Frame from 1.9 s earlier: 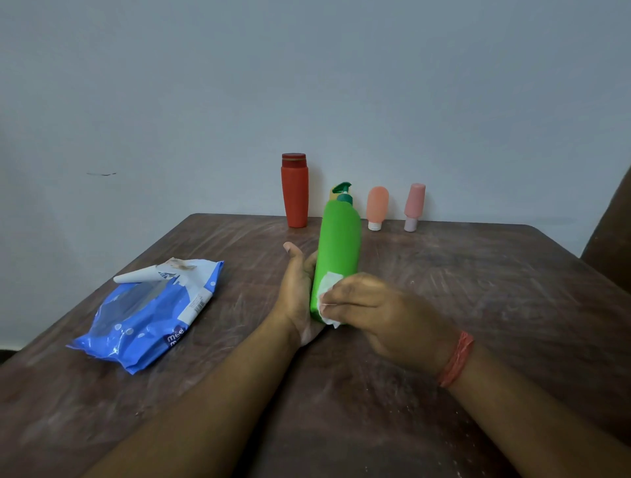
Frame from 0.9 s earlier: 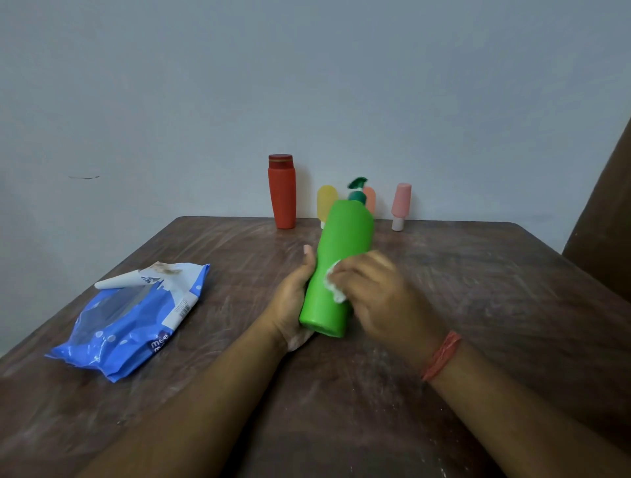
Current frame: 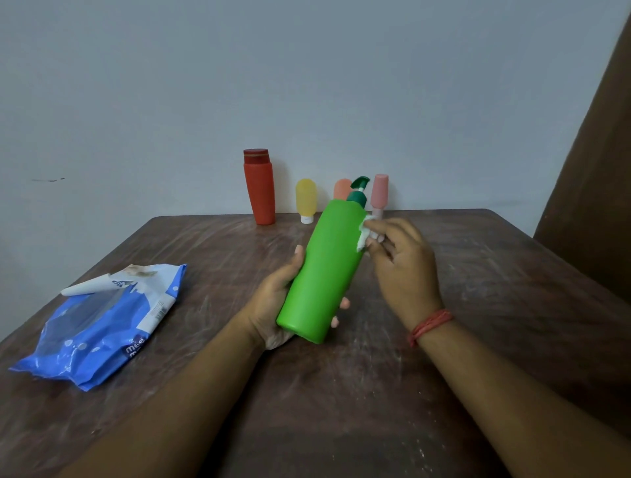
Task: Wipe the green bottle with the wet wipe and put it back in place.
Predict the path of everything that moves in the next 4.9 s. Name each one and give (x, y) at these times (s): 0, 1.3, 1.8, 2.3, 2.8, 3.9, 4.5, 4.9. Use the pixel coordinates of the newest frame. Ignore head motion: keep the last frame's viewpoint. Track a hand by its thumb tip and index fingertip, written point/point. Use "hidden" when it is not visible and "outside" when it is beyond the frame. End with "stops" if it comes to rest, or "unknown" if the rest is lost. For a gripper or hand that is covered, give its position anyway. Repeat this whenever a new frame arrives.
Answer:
green pump bottle: (326, 266) (333, 274) (333, 275) (347, 283) (349, 290) (348, 286) (345, 285) (325, 264)
white wet wipe: (368, 235) (381, 226) (388, 247) (388, 223) (386, 226) (386, 211) (414, 243) (365, 244)
left hand: (304, 248)/(348, 266) (318, 257)/(356, 277) (317, 257)/(356, 277) (336, 266)/(361, 286) (340, 274)/(360, 287) (331, 269)/(362, 295) (330, 268)/(364, 292) (306, 249)/(344, 264)
right hand: (373, 239)/(365, 223) (378, 234)/(377, 226) (380, 233)/(387, 229) (407, 229)/(386, 214) (400, 230)/(380, 206) (408, 215)/(390, 207) (401, 216)/(388, 217) (380, 220)/(356, 225)

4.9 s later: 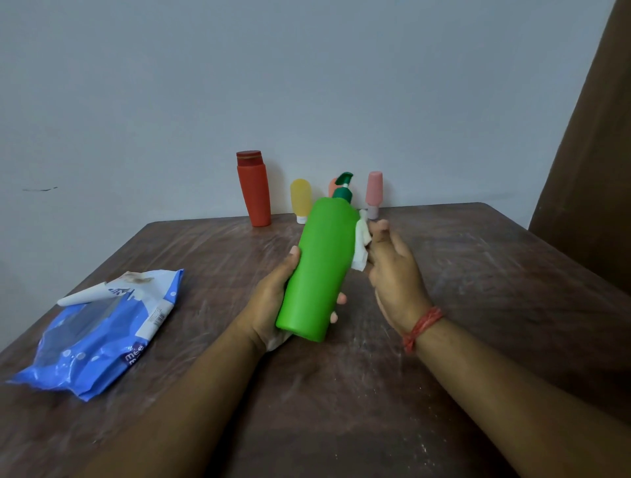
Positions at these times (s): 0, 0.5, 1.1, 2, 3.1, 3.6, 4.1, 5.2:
green pump bottle: (321, 264) (324, 267) (315, 264) (305, 255) (268, 252) (275, 253) (278, 251) (345, 278)
white wet wipe: (361, 242) (358, 249) (347, 258) (325, 271) (288, 283) (289, 294) (301, 285) (351, 226)
left hand: (302, 250)/(340, 263) (307, 251)/(342, 264) (301, 250)/(332, 262) (284, 246)/(314, 249) (246, 242)/(297, 244) (253, 240)/(302, 246) (256, 241)/(304, 242) (323, 255)/(363, 279)
right hand: (374, 218)/(351, 224) (359, 243)/(366, 242) (345, 254)/(352, 252) (325, 264)/(330, 264) (301, 269)/(299, 276) (301, 277)/(301, 289) (306, 270)/(305, 273) (370, 241)/(349, 219)

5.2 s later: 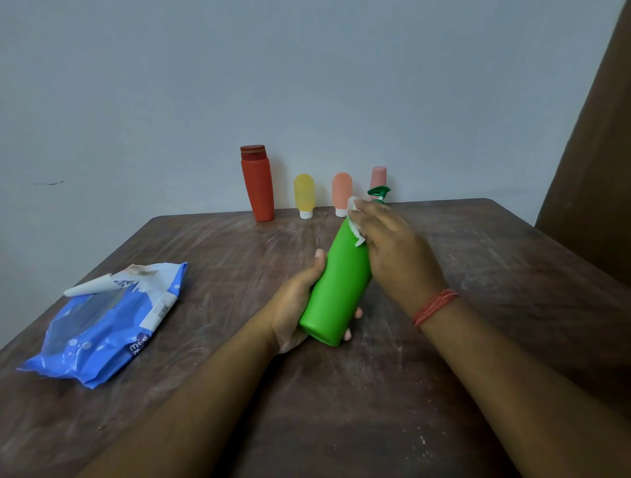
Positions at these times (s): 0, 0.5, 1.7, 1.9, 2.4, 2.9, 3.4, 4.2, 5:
green pump bottle: (347, 273) (343, 273) (323, 262) (320, 264) (315, 259) (319, 258) (335, 265) (304, 238) (287, 223)
white wet wipe: (354, 221) (338, 241) (293, 289) (322, 248) (311, 254) (333, 229) (383, 225) (330, 255) (312, 259)
left hand: (326, 249)/(365, 274) (323, 249)/(363, 275) (269, 235)/(343, 260) (269, 234)/(343, 251) (271, 234)/(339, 247) (285, 237)/(344, 254) (309, 246)/(360, 270) (273, 230)/(308, 233) (283, 221)/(300, 238)
right hand: (372, 236)/(351, 214) (369, 251)/(332, 234) (324, 297)/(290, 292) (348, 261)/(318, 244) (343, 273)/(306, 257) (364, 252)/(330, 222) (381, 218)/(379, 207) (323, 251)/(328, 246) (308, 267)/(307, 252)

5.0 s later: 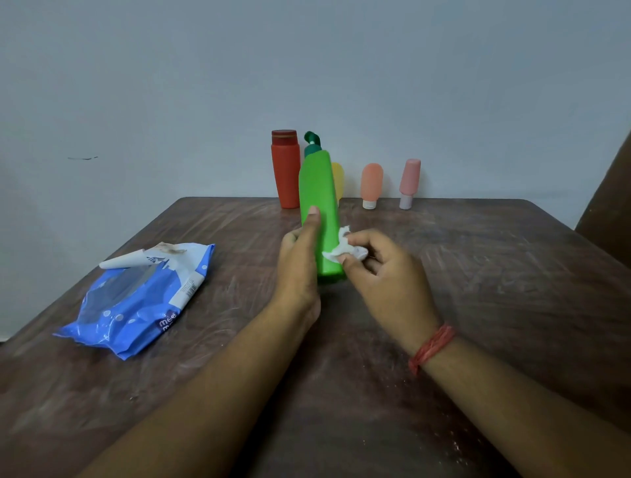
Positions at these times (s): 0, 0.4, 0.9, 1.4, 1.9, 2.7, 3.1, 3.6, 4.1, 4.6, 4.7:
green pump bottle: (319, 210) (321, 214) (352, 215) (363, 230) (381, 242) (382, 243) (379, 238) (378, 240) (368, 237) (354, 225) (349, 222)
white wet wipe: (345, 249) (317, 265) (325, 262) (352, 224) (419, 194) (423, 191) (438, 196) (439, 201) (362, 222) (333, 234) (315, 276)
left hand: (318, 208)/(330, 227) (309, 213)/(335, 236) (325, 228)/(355, 244) (333, 232)/(366, 252) (346, 231)/(376, 260) (349, 234)/(376, 259) (342, 234)/(383, 258) (346, 235)/(387, 260) (340, 234)/(380, 261) (314, 230)/(357, 244) (306, 231)/(338, 251)
right hand: (340, 257)/(341, 241) (333, 276)/(312, 263) (346, 271)/(321, 265) (373, 244)/(352, 232) (430, 211)/(420, 187) (438, 214)/(421, 180) (436, 203)/(436, 179) (431, 202)/(436, 192) (388, 248)/(363, 228) (353, 257)/(329, 245) (341, 283)/(314, 280)

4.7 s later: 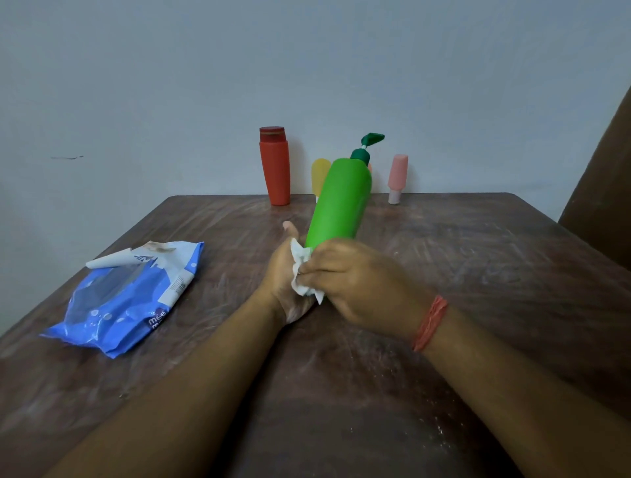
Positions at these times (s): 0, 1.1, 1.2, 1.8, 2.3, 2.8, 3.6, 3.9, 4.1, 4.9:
green pump bottle: (337, 217) (316, 214) (297, 211) (318, 220) (353, 236) (347, 236) (344, 229) (357, 235) (358, 238) (371, 246)
white wet wipe: (303, 270) (335, 233) (315, 247) (340, 237) (401, 197) (361, 212) (332, 243) (411, 201) (413, 202) (394, 189)
left hand: (295, 226)/(327, 246) (289, 221)/(327, 225) (274, 220)/(313, 224) (292, 221)/(340, 236) (331, 233)/(364, 256) (325, 228)/(360, 255) (315, 225)/(354, 245) (334, 231)/(367, 254) (334, 233)/(364, 253) (351, 239)/(368, 264)
right hand: (328, 276)/(303, 274) (341, 249)/(331, 242) (325, 260)/(313, 252) (341, 247)/(333, 242) (400, 214)/(393, 197) (372, 234)/(359, 226) (356, 256)/(339, 253) (412, 207)/(407, 189) (411, 203)/(409, 191) (410, 212)/(392, 190)

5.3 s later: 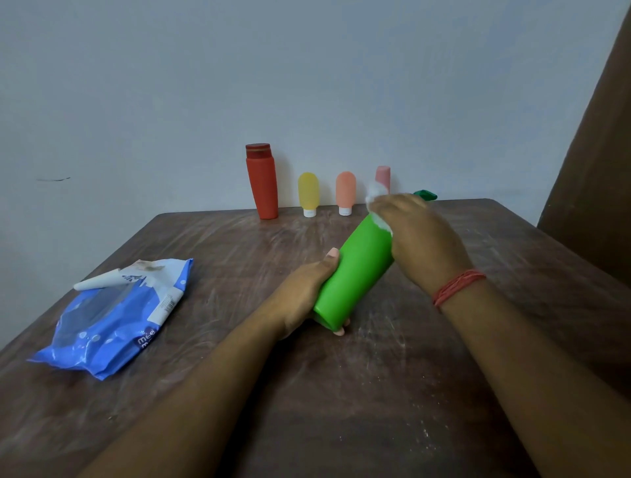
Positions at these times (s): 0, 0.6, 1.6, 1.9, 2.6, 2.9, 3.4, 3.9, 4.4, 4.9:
green pump bottle: (360, 264) (347, 255) (339, 260) (345, 263) (352, 263) (344, 252) (310, 229) (298, 230) (300, 236) (286, 224)
white wet wipe: (378, 203) (324, 273) (349, 228) (373, 219) (393, 243) (377, 252) (332, 286) (329, 274) (306, 259) (313, 261)
left hand: (343, 251)/(352, 288) (294, 233)/(351, 277) (287, 234)/(353, 265) (302, 237)/(360, 268) (319, 246)/(360, 269) (305, 242)/(349, 268) (266, 231)/(313, 246) (262, 230)/(315, 238) (263, 225)/(324, 243) (249, 227)/(310, 240)
right hand: (403, 231)/(372, 204) (343, 277)/(314, 271) (385, 243)/(350, 223) (389, 233)/(373, 207) (389, 231)/(379, 239) (370, 235)/(358, 239) (321, 264)/(318, 286) (326, 258)/(332, 280) (301, 277)/(303, 285) (318, 271)/(315, 279)

